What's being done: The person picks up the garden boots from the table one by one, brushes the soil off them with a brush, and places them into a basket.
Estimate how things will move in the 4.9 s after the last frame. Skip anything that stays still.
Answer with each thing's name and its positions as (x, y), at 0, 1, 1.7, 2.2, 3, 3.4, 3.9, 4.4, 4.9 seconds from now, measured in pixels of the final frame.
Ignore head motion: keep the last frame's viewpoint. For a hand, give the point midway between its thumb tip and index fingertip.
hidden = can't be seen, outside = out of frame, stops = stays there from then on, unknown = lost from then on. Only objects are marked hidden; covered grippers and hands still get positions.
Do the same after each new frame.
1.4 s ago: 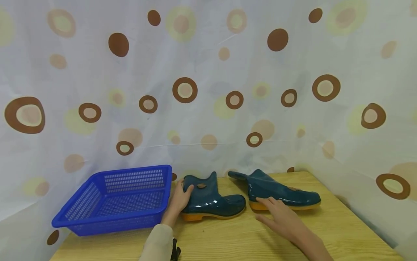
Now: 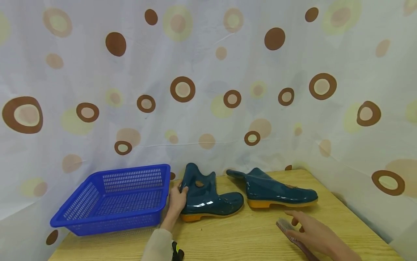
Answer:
dark teal rubber garden boot: (207, 197) (205, 189) (202, 192) stops
pink scrub brush: (295, 237) (295, 237) (293, 234) (294, 236) (291, 236) (290, 235) (292, 232) (286, 219) (288, 212)
right hand: (285, 218) (295, 227) (297, 229) (299, 237) (299, 238) (298, 239) (296, 237) (293, 221) (294, 210)

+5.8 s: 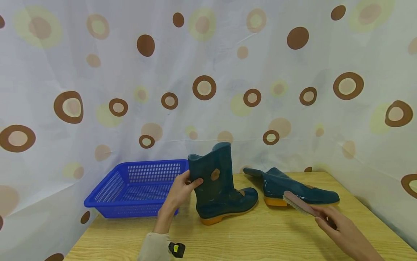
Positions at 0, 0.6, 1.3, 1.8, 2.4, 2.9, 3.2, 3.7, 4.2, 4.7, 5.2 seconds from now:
pink scrub brush: (305, 207) (300, 203) (289, 197) (275, 188) (258, 184) (251, 182) (246, 179) (240, 178) stops
right hand: (312, 208) (308, 205) (297, 199) (283, 191) (267, 185) (260, 184) (255, 181) (249, 179) (249, 178) (250, 179) (252, 180)

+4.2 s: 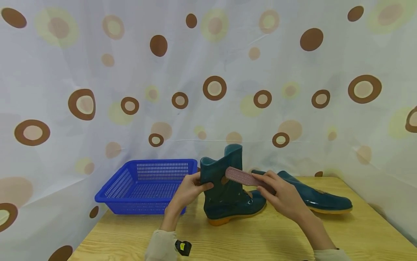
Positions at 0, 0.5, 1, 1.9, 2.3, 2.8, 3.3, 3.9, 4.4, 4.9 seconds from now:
pink scrub brush: (248, 179) (249, 180) (250, 181) (253, 184) (255, 180) (247, 183) (248, 186) (248, 187) (248, 182) (246, 187)

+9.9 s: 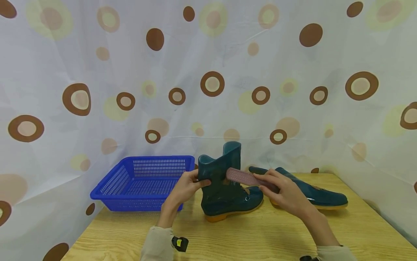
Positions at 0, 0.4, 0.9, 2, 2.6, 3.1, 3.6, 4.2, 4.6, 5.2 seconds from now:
pink scrub brush: (249, 179) (250, 181) (251, 184) (257, 176) (260, 175) (260, 176) (261, 177) (259, 180) (256, 183) (255, 188)
left hand: (216, 177) (215, 177) (215, 177) (214, 176) (210, 175) (209, 171) (206, 169) stops
right hand: (260, 180) (260, 182) (262, 184) (268, 177) (270, 177) (270, 178) (270, 178) (268, 181) (265, 183) (262, 188)

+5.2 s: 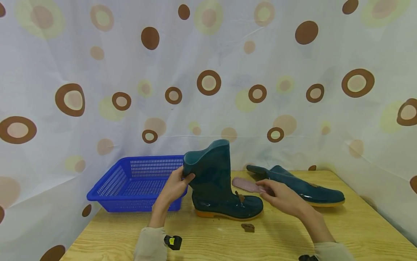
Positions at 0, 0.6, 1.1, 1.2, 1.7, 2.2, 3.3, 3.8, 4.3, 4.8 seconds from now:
pink scrub brush: (252, 187) (252, 193) (256, 193) (256, 193) (251, 191) (254, 194) (253, 195) (257, 196) (254, 189) (254, 194)
right hand: (260, 187) (259, 192) (263, 194) (263, 194) (259, 192) (261, 195) (261, 197) (265, 197) (262, 191) (262, 196)

